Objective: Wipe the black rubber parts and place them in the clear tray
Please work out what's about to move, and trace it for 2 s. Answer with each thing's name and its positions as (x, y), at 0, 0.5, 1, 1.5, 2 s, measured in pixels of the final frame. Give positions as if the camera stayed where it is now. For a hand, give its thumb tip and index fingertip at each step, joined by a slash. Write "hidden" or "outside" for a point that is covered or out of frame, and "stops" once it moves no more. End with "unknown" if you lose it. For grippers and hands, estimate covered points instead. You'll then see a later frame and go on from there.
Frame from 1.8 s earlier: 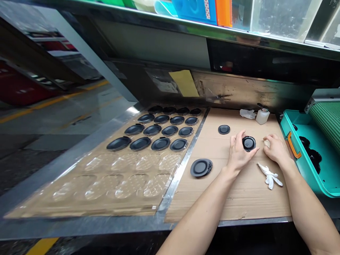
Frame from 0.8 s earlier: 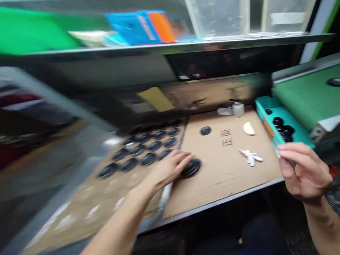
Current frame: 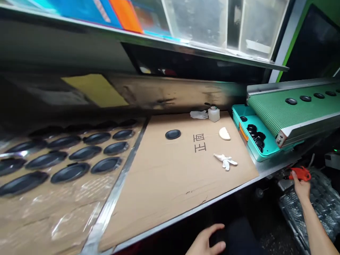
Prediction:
black round rubber part: (184, 214) (202, 233) (202, 225) (199, 226) (196, 227)
orange air blow gun: (300, 174) (273, 205) outside (231, 246) outside

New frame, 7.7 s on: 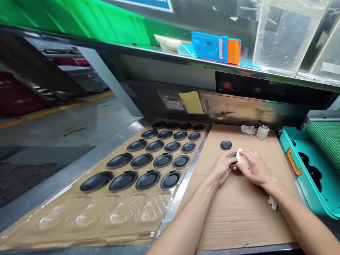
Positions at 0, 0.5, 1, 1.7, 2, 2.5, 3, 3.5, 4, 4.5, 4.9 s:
black round rubber part: (234, 159) (231, 160) (235, 161) (235, 160) (238, 158) (238, 161) (239, 161) (241, 163) (240, 163) (240, 161) (237, 160)
cream half-round sponge: (242, 158) (234, 165) (239, 158) (239, 158) (236, 162) (249, 157) (242, 169) (247, 164) (244, 158) (244, 157) (261, 153)
left hand: (241, 157)/(238, 152) (226, 146)/(241, 153) (234, 151)/(243, 150) (235, 153)/(244, 152) (234, 152)/(243, 152) (234, 153)/(243, 154) (237, 154)/(246, 156) (239, 155)/(247, 156) (237, 156)/(245, 156) (237, 155)/(244, 155) (232, 154)/(240, 152)
right hand: (239, 163)/(238, 153) (232, 171)/(230, 159) (236, 167)/(237, 155) (239, 164)/(237, 153) (238, 168)/(235, 155) (246, 164)/(248, 151) (243, 165)/(242, 167) (246, 161)/(245, 161) (245, 159)/(244, 155) (244, 159)/(245, 155) (263, 152)/(264, 150)

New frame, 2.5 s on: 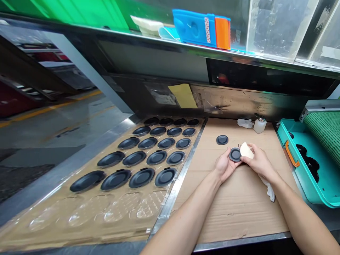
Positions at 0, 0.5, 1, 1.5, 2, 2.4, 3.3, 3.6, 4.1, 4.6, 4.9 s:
cream half-round sponge: (246, 150) (239, 163) (244, 157) (241, 151) (241, 150) (259, 146) (242, 153) (235, 157) (242, 146) (259, 146) (258, 146)
right hand: (243, 157)/(246, 144) (239, 159)/(239, 160) (243, 155)/(242, 155) (242, 152)/(241, 148) (241, 152)/(242, 148) (261, 145)/(262, 143) (246, 147)/(247, 144) (239, 153)/(239, 147) (242, 151)/(245, 141) (262, 142)/(263, 141) (261, 144)/(262, 147)

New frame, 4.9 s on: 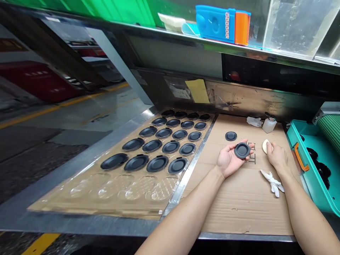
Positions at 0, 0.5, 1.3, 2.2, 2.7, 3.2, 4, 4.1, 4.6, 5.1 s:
black round rubber part: (242, 150) (244, 150) (243, 149) (237, 150) (244, 157) (246, 159) (246, 158) (247, 158) (243, 154) (246, 159)
small thin swab: hidden hidden hidden (250, 157) (253, 146) (272, 115) (271, 116) (272, 116) (267, 119) (250, 151)
left hand: (239, 144)/(247, 140) (254, 158)/(242, 136) (248, 147)/(242, 137) (230, 141)/(243, 146) (241, 142)/(250, 155) (245, 143)/(254, 154) (244, 141)/(254, 154) (244, 142)/(254, 154) (240, 140)/(250, 150) (246, 147)/(251, 162)
right hand: (269, 144)/(269, 147) (269, 144)/(270, 147) (269, 143)/(274, 141) (252, 155)/(253, 159) (254, 148)/(251, 148) (275, 113)/(274, 114) (276, 116)/(273, 117) (276, 116)/(273, 117) (268, 120)/(268, 123) (251, 152)/(248, 153)

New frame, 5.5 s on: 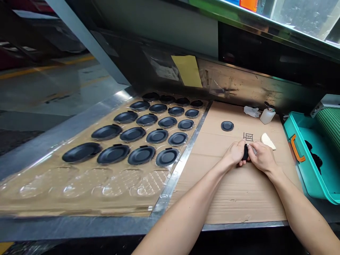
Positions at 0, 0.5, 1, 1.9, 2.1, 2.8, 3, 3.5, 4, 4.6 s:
black round rubber part: (245, 152) (247, 155) (248, 156) (245, 153) (238, 142) (240, 144) (245, 150) (247, 155) (250, 158) (240, 141)
small thin swab: (248, 145) hidden hidden (251, 147) (259, 140) (256, 138) (249, 143) (249, 146) (249, 148) (250, 151)
left hand: (245, 140)/(249, 156) (247, 143)/(250, 160) (248, 143)/(251, 161) (244, 140)/(250, 151) (236, 138)/(246, 141) (237, 137)/(248, 143) (243, 138)/(252, 148) (248, 140)/(252, 157) (251, 141)/(254, 161) (249, 148)/(238, 125)
right hand: (249, 148)/(247, 149) (251, 149)/(251, 154) (251, 150)/(251, 155) (255, 146)/(252, 150) (260, 142)/(257, 144) (258, 141)/(255, 140) (251, 145)/(248, 144) (251, 148)/(248, 150) (253, 151)/(253, 156) (255, 148)/(253, 150)

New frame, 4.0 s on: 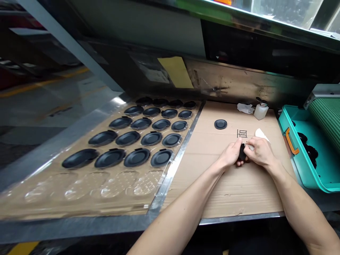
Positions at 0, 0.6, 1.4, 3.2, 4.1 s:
black round rubber part: (243, 152) (232, 136) (228, 142) hidden hidden
black round rubber part: hidden hidden hidden (338, 112) (240, 133)
cream half-round sponge: (261, 135) (261, 135) (261, 135) (261, 138) (237, 138)
left hand: (243, 135)/(247, 155) (241, 142)/(228, 120) (232, 135)/(228, 142) outside/(339, 105) (233, 128)/(242, 129)
right hand: (246, 145)/(247, 150) (248, 143)/(247, 145) (242, 157)/(242, 161) (254, 139)/(255, 135) (237, 143)/(235, 135)

